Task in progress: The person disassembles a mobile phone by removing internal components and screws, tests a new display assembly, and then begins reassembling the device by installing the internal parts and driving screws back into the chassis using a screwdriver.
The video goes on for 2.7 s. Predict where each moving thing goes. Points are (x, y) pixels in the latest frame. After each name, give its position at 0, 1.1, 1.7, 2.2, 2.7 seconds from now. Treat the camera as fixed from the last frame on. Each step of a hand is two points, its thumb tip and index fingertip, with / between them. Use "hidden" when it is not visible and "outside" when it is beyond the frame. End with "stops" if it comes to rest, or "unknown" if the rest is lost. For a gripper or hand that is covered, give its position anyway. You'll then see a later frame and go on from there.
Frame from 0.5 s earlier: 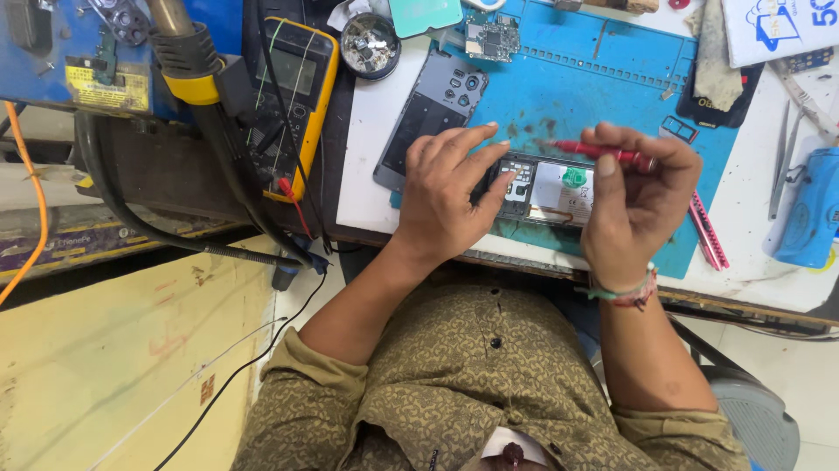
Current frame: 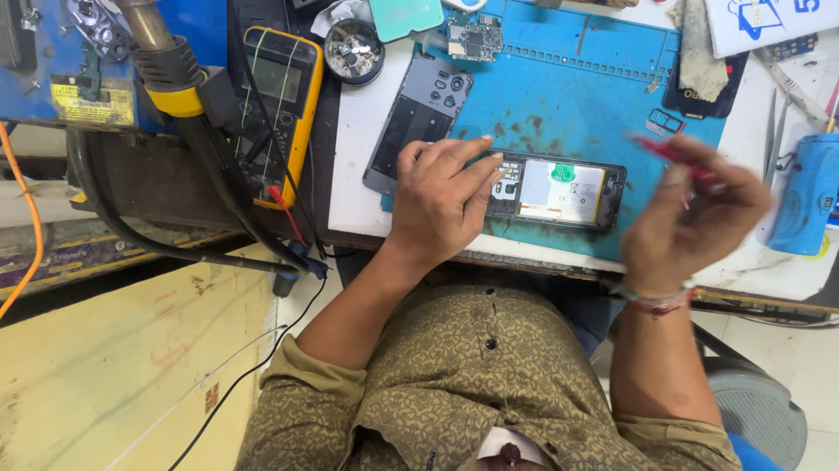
red precision screwdriver: (682, 160) (771, 117) (751, 140) (753, 145) (712, 182)
left hand: (495, 179)/(497, 159) (502, 203)/(498, 175) (504, 213)/(504, 193) (513, 224)/(514, 202) (544, 223)/(540, 189)
right hand: (678, 167)/(715, 168) (770, 118)/(816, 110) (767, 137)/(830, 134) (770, 132)/(831, 127) (751, 178)/(789, 167)

